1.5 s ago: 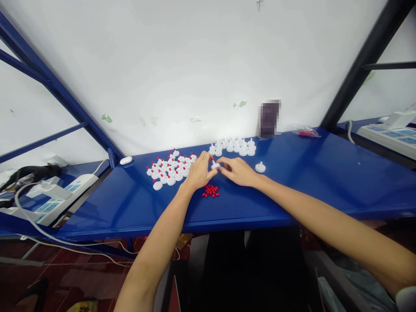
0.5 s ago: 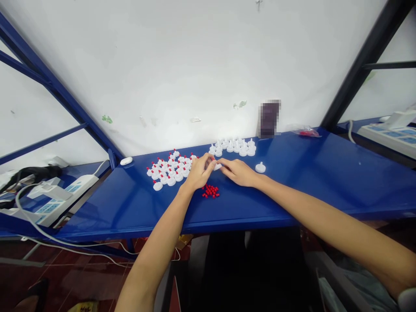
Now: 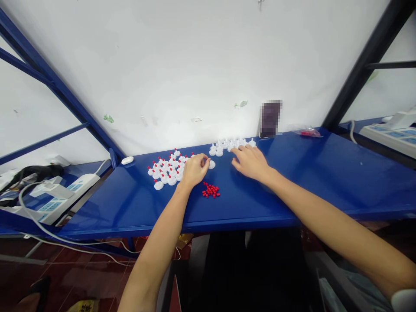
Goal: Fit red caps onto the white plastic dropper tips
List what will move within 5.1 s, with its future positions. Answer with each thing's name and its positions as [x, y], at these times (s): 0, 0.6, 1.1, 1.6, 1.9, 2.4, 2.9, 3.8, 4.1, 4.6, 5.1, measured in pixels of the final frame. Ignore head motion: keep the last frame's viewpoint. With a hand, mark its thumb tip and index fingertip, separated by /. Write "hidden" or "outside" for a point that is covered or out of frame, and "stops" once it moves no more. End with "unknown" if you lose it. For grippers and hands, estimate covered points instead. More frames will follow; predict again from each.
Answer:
white dropper tip with red cap: [211, 165] [202, 168] [202, 168] [202, 168] hidden hidden hidden hidden hidden hidden hidden
white plastic dropper tip: hidden hidden [228, 168] [228, 167] [220, 167] [223, 169] [222, 165] [216, 165] stops
left hand: [209, 160]/[208, 162] [195, 156]/[195, 159] [207, 181]/[208, 180] [207, 184]/[206, 184] [214, 168]/[213, 168] [218, 164]/[216, 165] [214, 171]/[219, 159] [218, 165]/[217, 163] [218, 166]/[215, 168] stops
right hand: [235, 158]/[232, 154] [234, 168]/[231, 164] [229, 171]/[226, 166] [228, 170]/[227, 164] [221, 171]/[218, 166] [222, 173]/[219, 169] [220, 168]/[217, 165] [219, 171]/[221, 173] [220, 170]/[221, 174] [219, 170]/[218, 172] [220, 168]/[219, 171]

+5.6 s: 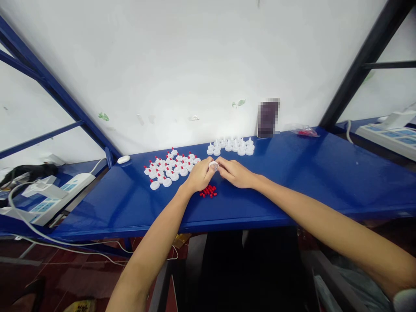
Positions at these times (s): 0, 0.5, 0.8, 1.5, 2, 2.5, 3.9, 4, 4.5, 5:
white plastic dropper tip: [213, 166] [216, 165] [207, 167] [198, 163] hidden hidden hidden hidden hidden hidden
white plastic dropper tip: hidden hidden hidden [231, 157] [225, 159] [223, 159] [226, 160] [225, 163] stops
small red cap: hidden hidden hidden hidden hidden [205, 182] hidden hidden hidden [205, 154]
left hand: [216, 164]/[212, 171] [213, 160]/[212, 166] [212, 166]/[204, 172] [199, 166]/[196, 168] [212, 170]/[209, 177] [204, 185]/[206, 183] [227, 164]/[226, 165] [225, 161]/[225, 164] [214, 158]/[212, 160] [206, 154]/[204, 156]
right hand: [218, 169]/[218, 171] [221, 167]/[213, 165] [228, 164]/[223, 156] [228, 157]/[224, 153] [226, 162]/[222, 152] [226, 163]/[221, 156] [224, 166]/[225, 165] stops

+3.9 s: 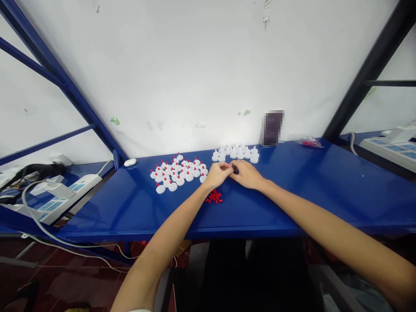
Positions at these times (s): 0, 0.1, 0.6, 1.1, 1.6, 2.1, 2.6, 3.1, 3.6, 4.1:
white plastic dropper tip: [231, 167] [231, 170] [229, 170] [228, 171] [226, 172] [224, 177] [226, 170] [225, 172] stops
small red cap: hidden hidden hidden [211, 161] [214, 162] [218, 164] [222, 166] stops
left hand: [232, 171]/[232, 172] [231, 168]/[230, 171] [219, 165]/[217, 166] [211, 161]/[209, 162] [222, 167]/[219, 167] [224, 168]/[221, 167] [222, 166]/[220, 166] [223, 166]/[221, 166] [223, 175]/[225, 162] [222, 176]/[224, 168]
right hand: [229, 173]/[230, 172] [229, 173]/[231, 173] [228, 173]/[228, 171] [228, 174]/[228, 172] [222, 177]/[229, 178] [221, 183]/[225, 177] [225, 174]/[223, 168] [223, 175]/[222, 172] [224, 170]/[224, 173] [222, 173]/[224, 175]

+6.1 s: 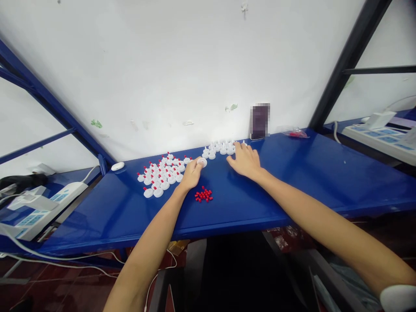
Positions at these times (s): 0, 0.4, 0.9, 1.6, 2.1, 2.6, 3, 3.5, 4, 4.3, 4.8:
white plastic dropper tip: [202, 162] [207, 169] [207, 167] [197, 165] [191, 163] [191, 163] hidden hidden hidden hidden hidden
white plastic dropper tip: hidden [230, 159] [221, 165] [221, 165] [222, 165] [222, 165] [216, 172] [216, 174] [215, 169] [213, 170] [212, 170]
small red cap: hidden hidden hidden hidden hidden [207, 179] [208, 166] [211, 168] [213, 162] [212, 163] [210, 164]
left hand: [204, 161]/[207, 167] [207, 170]/[214, 163] [209, 167]/[210, 164] [203, 164]/[202, 170] [203, 186]/[205, 185] [208, 181]/[206, 179] [210, 166]/[205, 165] [212, 166]/[206, 166] [212, 174]/[214, 159] stops
right hand: [230, 156]/[234, 146] [228, 158]/[225, 155] [222, 165]/[215, 165] [222, 163]/[214, 155] [222, 166]/[217, 158] [222, 167]/[223, 159] [214, 174]/[219, 176] [212, 178]/[219, 176] [212, 170]/[220, 174] [212, 171]/[219, 177] [214, 173]/[218, 177]

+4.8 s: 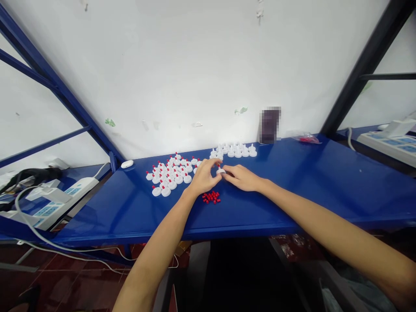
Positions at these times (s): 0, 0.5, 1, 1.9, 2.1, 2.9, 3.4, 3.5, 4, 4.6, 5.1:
white plastic dropper tip: [220, 172] [220, 171] [220, 172] [215, 172] [215, 172] [212, 171] [205, 167] [205, 167] [203, 166] stops
white plastic dropper tip: hidden hidden hidden hidden hidden [237, 160] [236, 160] [236, 160] [235, 161] [228, 165] [227, 166]
small red cap: [218, 166] [220, 166] hidden hidden hidden hidden hidden hidden hidden [200, 159] [200, 159]
left hand: [218, 174]/[223, 164] [219, 173]/[223, 167] [219, 173]/[224, 168] [214, 173]/[220, 170] [218, 173]/[220, 170] [215, 171]/[219, 163] [205, 167]/[209, 165] [203, 167]/[206, 164] [213, 166]/[215, 164] [221, 183]/[219, 185] [216, 193]/[216, 192]
right hand: [222, 175]/[226, 179] [222, 175]/[222, 178] [221, 176]/[224, 178] [234, 166]/[231, 159] [236, 164]/[234, 157] [236, 161]/[232, 156] [236, 164]/[232, 157] [235, 164]/[232, 158] [235, 165]/[231, 157] [230, 170]/[223, 162] [230, 170]/[224, 163]

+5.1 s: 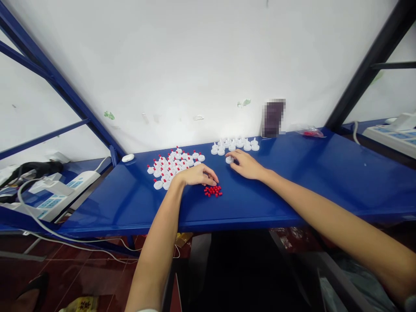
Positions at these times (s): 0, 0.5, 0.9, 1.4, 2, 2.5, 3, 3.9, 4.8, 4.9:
white plastic dropper tip: [229, 159] [229, 159] [227, 163] [225, 163] [224, 166] [225, 165] [224, 163] [220, 162] stops
small red cap: hidden [217, 183] [222, 170] [217, 156] [220, 158] [221, 158] [223, 157] [217, 158] stops
left hand: [217, 186]/[218, 185] [219, 184]/[219, 184] [224, 171]/[222, 172] [218, 157]/[216, 159] [221, 158]/[219, 159] [222, 158]/[219, 160] [222, 168]/[222, 155] [220, 165]/[221, 159] [220, 165]/[220, 163] [220, 165]/[219, 163]
right hand: [232, 164]/[225, 157] [232, 163]/[225, 157] [230, 164]/[223, 157] [229, 168]/[224, 162] [227, 171]/[222, 166] [225, 169]/[221, 165] [224, 165]/[222, 165] [223, 166]/[222, 170] stops

